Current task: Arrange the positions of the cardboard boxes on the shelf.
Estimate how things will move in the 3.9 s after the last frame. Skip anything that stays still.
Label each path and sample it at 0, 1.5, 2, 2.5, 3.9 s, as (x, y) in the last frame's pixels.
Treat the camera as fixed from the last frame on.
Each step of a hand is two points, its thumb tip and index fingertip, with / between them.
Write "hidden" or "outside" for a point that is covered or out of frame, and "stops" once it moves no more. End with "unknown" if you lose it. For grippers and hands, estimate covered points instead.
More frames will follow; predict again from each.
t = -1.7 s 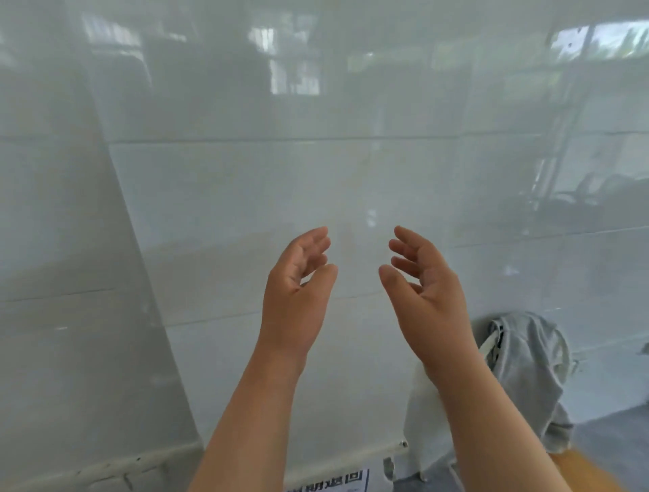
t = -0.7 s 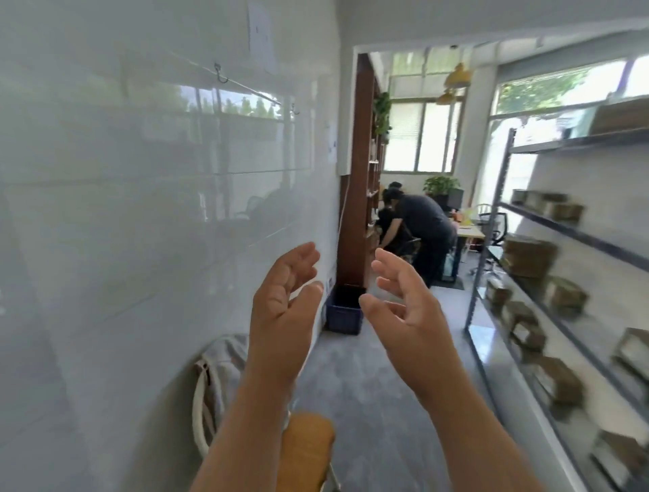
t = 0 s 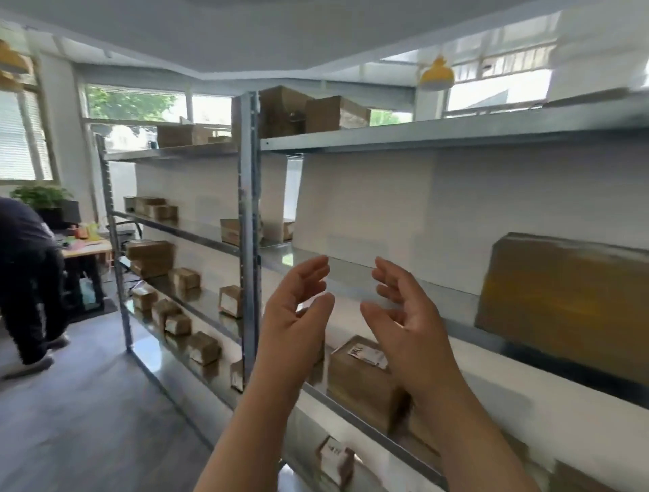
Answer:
large cardboard box with yellow tape: (573, 304) (593, 301) hidden hidden (510, 310)
left hand: (330, 294)/(329, 256) (507, 232)/(513, 235) unknown
right hand: (362, 295)/(374, 254) outside unknown

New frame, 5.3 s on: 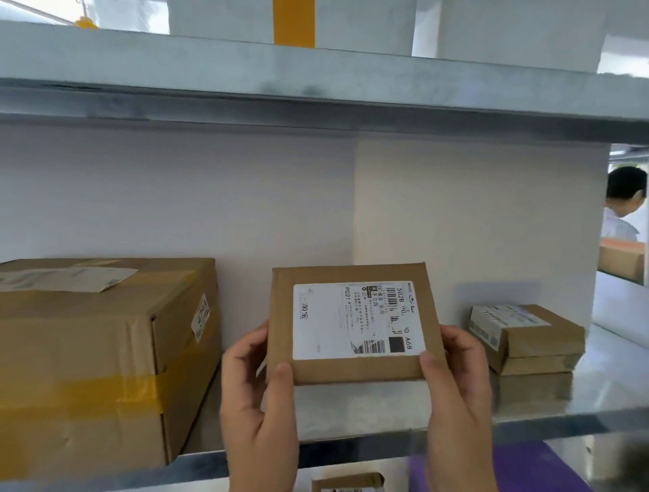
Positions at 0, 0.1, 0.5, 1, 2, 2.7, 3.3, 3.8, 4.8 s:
medium cardboard box with white label: (353, 323) (351, 323) (332, 346) (330, 354) (330, 354) (330, 354) (330, 354) (330, 354) hidden
small cardboard box with blue-striped label: (527, 338) (527, 338) (527, 338) (527, 338) (530, 338) (572, 332) (534, 340) (560, 347) hidden
left hand: (288, 362)/(272, 330) (285, 361)/(266, 330) (277, 336)/(267, 321) (302, 339)/(259, 309) (536, 335)/(504, 310) (558, 346)/(553, 324) (538, 343)/(501, 311) (502, 341)/(486, 303) unknown
right hand: (418, 355)/(426, 330) (411, 351)/(423, 329) (393, 339)/(388, 328) (400, 333)/(398, 320) (582, 328)/(576, 309) (623, 350)/(637, 334) (566, 340)/(559, 312) (569, 331)/(571, 299) unknown

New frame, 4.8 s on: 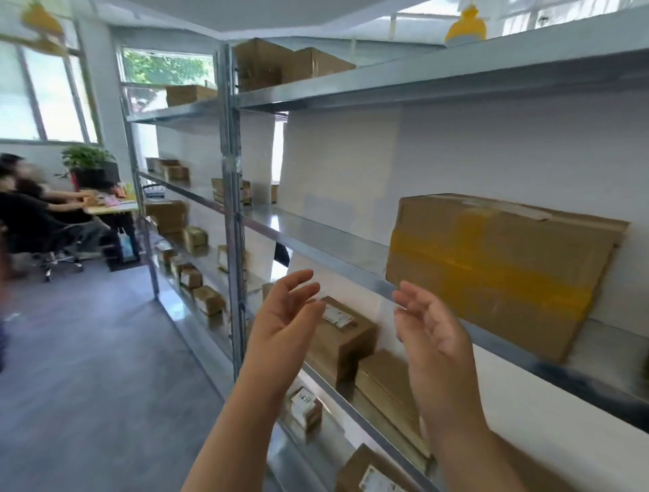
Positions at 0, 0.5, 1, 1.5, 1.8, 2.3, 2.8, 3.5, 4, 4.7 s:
left hand: (322, 304)/(318, 273) (239, 285)/(239, 268) (241, 256)/(243, 246) (249, 258)/(252, 252) (253, 266)/(257, 262) (263, 277)/(264, 274) (256, 274)/(261, 279) (256, 274)/(260, 276) (265, 281)/(267, 283) (285, 274)/(290, 263)
right hand: (397, 308)/(396, 283) (287, 286)/(285, 270) (283, 267)/(280, 257) (277, 267)/(279, 260) (272, 272)/(276, 268) (275, 283)/(289, 284) (285, 285)/(287, 288) (273, 284)/(277, 285) (274, 290)/(273, 289) (297, 274)/(308, 274)

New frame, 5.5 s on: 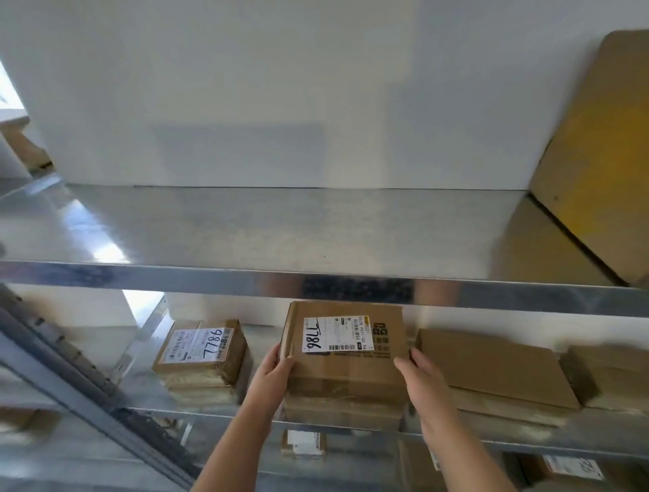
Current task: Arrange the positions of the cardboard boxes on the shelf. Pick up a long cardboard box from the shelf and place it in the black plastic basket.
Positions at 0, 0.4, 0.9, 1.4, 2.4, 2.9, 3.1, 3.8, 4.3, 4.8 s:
wide printed cardboard box marked 7786: (345, 350) (338, 356) (329, 351) (315, 348) (324, 351) stops
long cardboard box with handwritten Chinese note: (497, 372) (497, 372) (497, 372) (497, 372) (497, 372) (497, 372) (497, 371) (517, 368) (501, 366) (500, 360)
left hand: (293, 357)/(294, 341) (278, 357)/(277, 343) (265, 350)/(264, 337) (275, 352)/(259, 338) (458, 333)/(454, 313) (459, 364)/(429, 338) (463, 373)/(444, 348) (448, 340)/(441, 349) (427, 352)/(440, 349) (438, 345)/(432, 345)
right hand: (391, 350)/(396, 340) (398, 355)/(400, 343) (394, 354)/(397, 340) (365, 361)/(362, 339) (531, 351)/(531, 329) (580, 369)/(578, 348) (573, 379)/(573, 361) (625, 356)/(607, 367) (610, 360)/(581, 362) (591, 367)/(588, 359)

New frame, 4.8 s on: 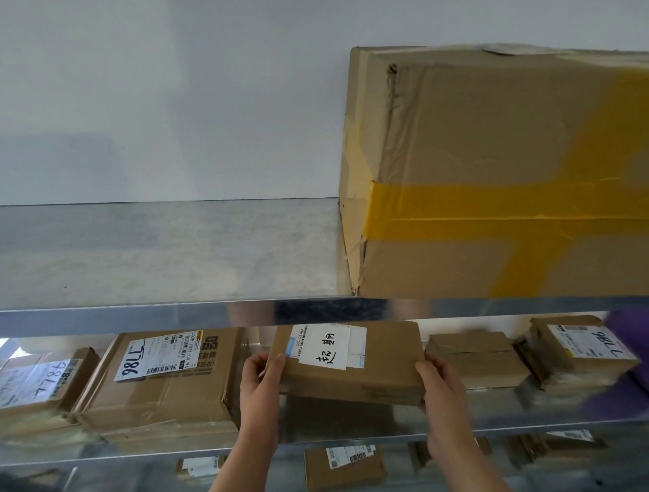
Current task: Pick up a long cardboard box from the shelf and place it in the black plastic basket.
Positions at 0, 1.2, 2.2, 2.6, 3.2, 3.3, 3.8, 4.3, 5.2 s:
long cardboard box with handwritten Chinese note: (349, 361) (357, 417) (314, 451) outside hidden hidden hidden hidden hidden
left hand: (283, 355)/(280, 355) (328, 379)/(324, 355) (269, 450)/(248, 411) outside unknown
right hand: (417, 359)/(417, 352) (371, 371)/(373, 337) (313, 414)/(301, 372) outside unknown

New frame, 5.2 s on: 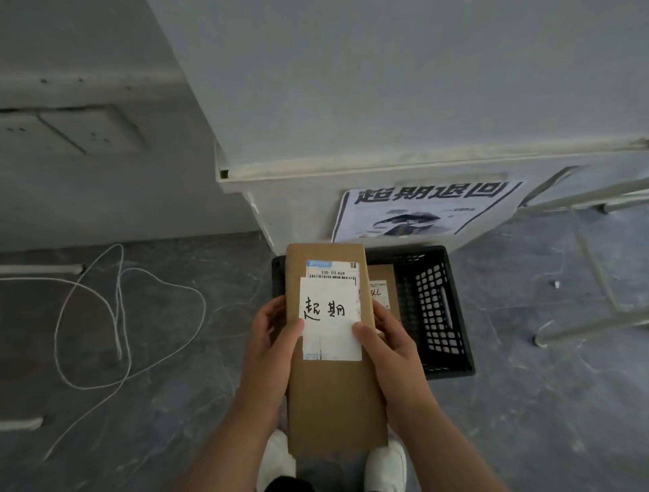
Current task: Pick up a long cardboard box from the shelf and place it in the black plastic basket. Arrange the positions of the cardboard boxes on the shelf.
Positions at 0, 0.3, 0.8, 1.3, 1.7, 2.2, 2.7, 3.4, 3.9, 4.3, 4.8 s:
long cardboard box with handwritten Chinese note: (333, 347) (323, 324) (316, 318) (319, 318) (318, 317) (320, 320) (320, 320) hidden hidden hidden hidden
left hand: (302, 318)/(292, 299) (297, 303)/(293, 294) (298, 303)/(293, 289) (299, 307)/(295, 294) (299, 304)/(289, 287) (307, 295)/(302, 273) (337, 167)/(351, 87) unknown
right hand: (355, 326)/(363, 298) (339, 308)/(344, 291) (330, 307)/(333, 296) (332, 304)/(337, 294) (331, 303)/(338, 295) (338, 296)/(342, 277) (429, 172)/(432, 112) unknown

